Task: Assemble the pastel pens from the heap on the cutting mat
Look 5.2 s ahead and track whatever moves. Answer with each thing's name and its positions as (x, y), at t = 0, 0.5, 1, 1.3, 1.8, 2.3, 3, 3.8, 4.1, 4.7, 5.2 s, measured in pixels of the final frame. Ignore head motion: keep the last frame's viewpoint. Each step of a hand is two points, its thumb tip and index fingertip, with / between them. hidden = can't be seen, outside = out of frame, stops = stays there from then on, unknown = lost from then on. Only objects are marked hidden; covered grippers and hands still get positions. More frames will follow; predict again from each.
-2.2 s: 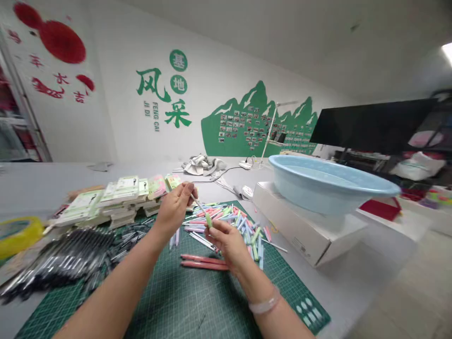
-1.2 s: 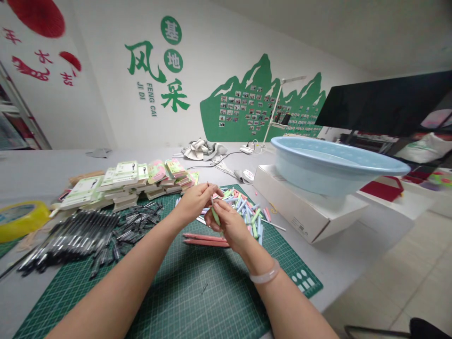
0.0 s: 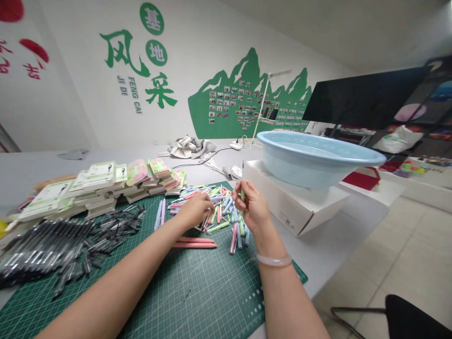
light green pen barrel: (242, 194) (241, 195) (239, 196) (238, 195) (233, 199) hidden hidden hidden hidden hidden (212, 211)
white pen refill: (242, 175) (241, 172) (238, 174) (237, 172) (230, 178) (188, 201) (188, 202) (222, 183) (227, 179) (231, 180) (205, 190)
left hand: (210, 210)/(216, 212) (223, 196)/(224, 198) (230, 196)/(230, 195) (228, 200)/(229, 199) (213, 193)/(213, 191) (176, 192)/(176, 185) (180, 192)/(182, 188) (214, 226)/(215, 227) (214, 219)/(215, 220) (205, 211)/(208, 211) (186, 177)/(187, 178)
right hand: (243, 182)/(240, 189) (242, 181)/(237, 189) (239, 181)/(235, 189) (239, 181)/(235, 189) (232, 185)/(228, 192) (192, 208)/(192, 218) (192, 209)/(190, 218) (224, 189)/(221, 197) (228, 188)/(225, 195) (232, 187)/(229, 194) (210, 197)/(207, 206)

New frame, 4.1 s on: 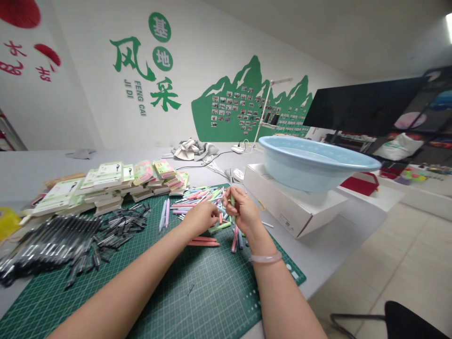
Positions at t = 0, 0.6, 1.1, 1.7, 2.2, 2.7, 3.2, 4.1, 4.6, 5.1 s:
light green pen barrel: hidden hidden (217, 210) (209, 215) (210, 215) (201, 213) (202, 222) (185, 235) (175, 242) (174, 239)
white pen refill: (231, 180) (234, 181) (210, 190) (200, 195) (202, 194) hidden hidden hidden hidden hidden
light green pen tip section: hidden hidden (192, 179) (188, 175) (195, 181) (188, 191) (186, 192) (189, 203) (172, 213) (173, 215)
left hand: (217, 218)/(218, 220) (209, 211)/(211, 211) (193, 178)/(194, 178) (189, 174)/(189, 174) (199, 185)/(199, 183) (189, 193)/(192, 191) (187, 193)/(192, 191) (191, 211)/(193, 206) (171, 221)/(176, 218) (171, 223)/(177, 220)
right hand: (232, 188)/(228, 195) (236, 187)/(232, 194) (214, 197)/(212, 205) (205, 202)/(202, 212) (206, 201)/(203, 211) (194, 214)/(198, 214) (197, 208)/(192, 215) (184, 230)/(182, 217) (173, 247)/(175, 236) (171, 242)/(172, 232)

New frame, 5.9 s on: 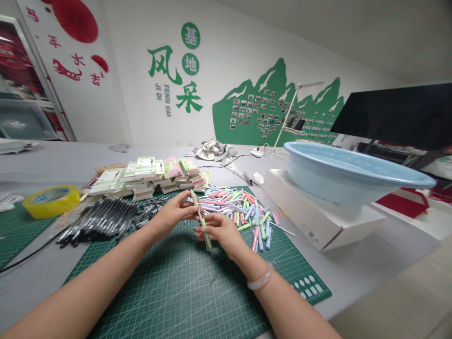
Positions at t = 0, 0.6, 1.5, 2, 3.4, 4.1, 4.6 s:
light green pen barrel: (206, 238) (213, 226) (224, 224) hidden (191, 220) (229, 205) (234, 202)
white pen refill: (201, 218) (190, 207) (196, 217) (192, 213) (171, 251) stops
light green pen tip section: (195, 200) (180, 195) (189, 203) (184, 199) (179, 229) hidden hidden
left hand: (200, 207)/(200, 203) (188, 200)/(184, 197) (197, 208)/(193, 205) (193, 204)/(189, 203) (177, 239)/(179, 232) (209, 221)/(209, 220) (219, 213)/(219, 211)
right hand: (201, 229)/(201, 222) (214, 228)/(210, 224) (229, 225)/(225, 222) (225, 216)/(224, 216) (197, 216)/(193, 216) (222, 209)/(223, 211) (227, 206)/(226, 207)

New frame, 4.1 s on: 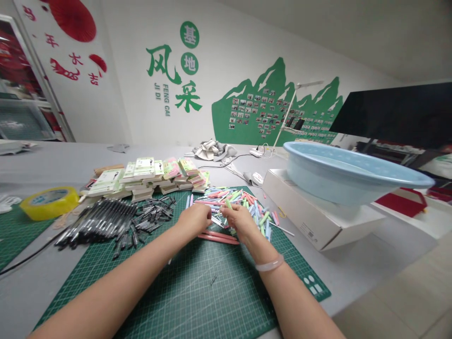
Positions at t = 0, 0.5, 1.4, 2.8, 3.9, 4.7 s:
light green pen barrel: (229, 205) (234, 202) (228, 206) (228, 208) (219, 207) (219, 210)
left hand: (208, 221)/(208, 221) (219, 213)/(218, 212) (216, 202)/(215, 200) (219, 209)/(223, 205) (214, 203)/(217, 204) (216, 209)/(220, 205)
right hand: (222, 209)/(222, 212) (227, 206)/(225, 208) (220, 211)/(222, 208) (220, 208)/(219, 212) (219, 210)/(213, 207) (220, 213)/(217, 210)

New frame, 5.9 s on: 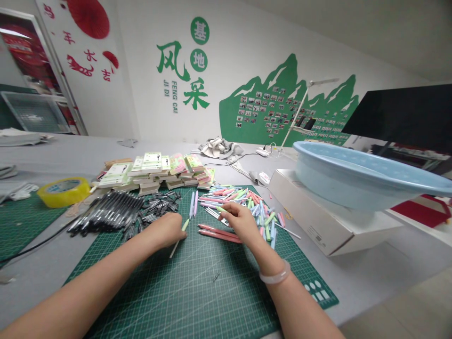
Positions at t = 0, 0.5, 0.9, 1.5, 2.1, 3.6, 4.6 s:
white pen refill: (175, 248) (194, 228) (205, 201) (206, 204) (207, 204) hidden hidden
light green pen tip section: (185, 226) (195, 204) (190, 192) (191, 194) (192, 194) (225, 190) (217, 190)
left hand: (184, 233)/(176, 239) (200, 216)/(195, 219) (201, 195)/(199, 196) (201, 197)/(199, 197) (203, 198)/(201, 199) (227, 198)/(226, 200) (222, 200)/(227, 200)
right hand: (222, 212)/(220, 212) (221, 213)/(219, 213) (221, 214)/(218, 213) (221, 214)/(218, 214) (220, 214)/(218, 213) (227, 205)/(221, 202) (222, 211)/(223, 210)

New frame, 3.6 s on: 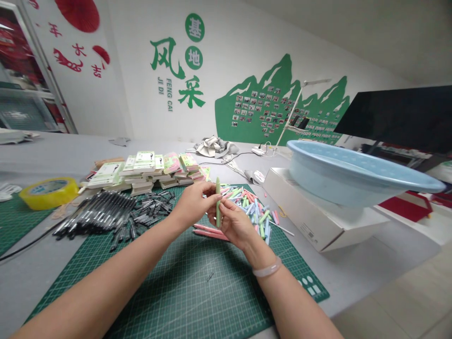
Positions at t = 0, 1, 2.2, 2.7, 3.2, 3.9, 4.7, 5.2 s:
light green pen barrel: (218, 216) (215, 212) (212, 211) (208, 219) (207, 225) (208, 225) (209, 234) (204, 220)
light green pen tip section: (218, 188) (211, 188) (209, 189) (212, 194) (209, 194) (208, 195) (205, 193) (197, 189)
left hand: (220, 196)/(220, 198) (215, 199)/(221, 198) (212, 194)/(217, 193) (214, 198)/(219, 197) (211, 197)/(209, 199) (208, 199)/(207, 200) (211, 202)/(208, 198) (205, 194)/(200, 193)
right hand: (221, 203)/(215, 200) (215, 209)/(217, 209) (216, 206)/(206, 212) (212, 210)/(206, 207) (209, 214)/(206, 209) (209, 212)/(204, 210) (212, 206)/(202, 207) (207, 214)/(198, 215)

